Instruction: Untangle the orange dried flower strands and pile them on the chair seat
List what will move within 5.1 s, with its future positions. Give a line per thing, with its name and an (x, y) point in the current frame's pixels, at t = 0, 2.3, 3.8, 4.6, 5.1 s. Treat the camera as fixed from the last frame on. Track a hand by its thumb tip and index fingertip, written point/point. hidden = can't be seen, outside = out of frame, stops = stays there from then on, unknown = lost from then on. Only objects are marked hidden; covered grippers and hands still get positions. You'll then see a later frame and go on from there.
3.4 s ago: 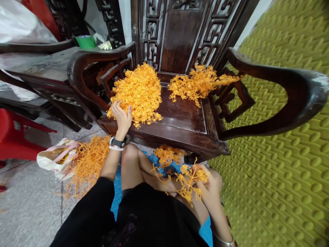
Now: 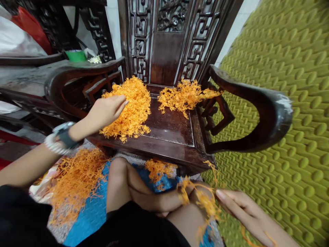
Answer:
orange branching flower strand: (205, 198) (216, 175) (194, 164) (189, 164) hidden
left hand: (126, 103)/(122, 108) (127, 103)/(126, 103) (155, 128)/(157, 118) (164, 200)/(174, 155) (71, 168)/(67, 168)
right hand: (218, 192)/(231, 215) (230, 188)/(219, 185) (197, 159)/(191, 169) (189, 154)/(186, 159) (162, 176)/(162, 181)

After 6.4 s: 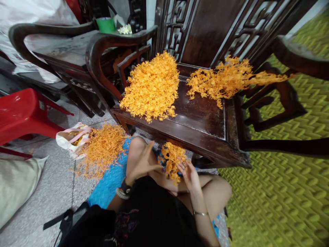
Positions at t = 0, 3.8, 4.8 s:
small tangled bunch of orange flower strands: (173, 159) (108, 157) (192, 167)
left hand: (160, 163)/(154, 142) (88, 139)/(98, 144) (184, 166)/(179, 168)
right hand: (185, 161)/(186, 162) (153, 97)/(150, 96) (212, 176)/(213, 177)

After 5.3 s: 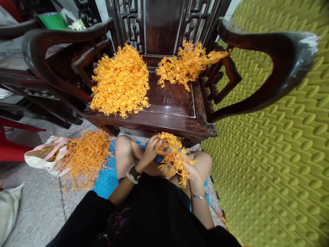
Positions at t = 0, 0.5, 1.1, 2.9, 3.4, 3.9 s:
small tangled bunch of orange flower strands: (174, 155) (158, 152) (154, 143) stops
orange flower sprig: hidden hidden (128, 157) (158, 182) (133, 127) (142, 146)

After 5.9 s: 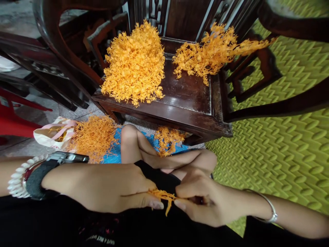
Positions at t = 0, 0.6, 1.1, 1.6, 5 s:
orange flower sprig: (163, 198) (175, 165) (171, 188) (204, 171) hidden
left hand: (156, 204)/(151, 216) (171, 152)/(182, 155) (180, 187)/(163, 192) (133, 135)/(144, 138) (152, 34)/(153, 21)

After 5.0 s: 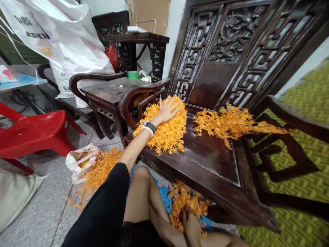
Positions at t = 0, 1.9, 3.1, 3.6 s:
small tangled bunch of orange flower strands: hidden (185, 214) (186, 202) (186, 202)
long orange flower strand: hidden outside (181, 245) outside
left hand: (179, 109)/(181, 101) (186, 196)/(185, 199) (178, 245)/outside unknown

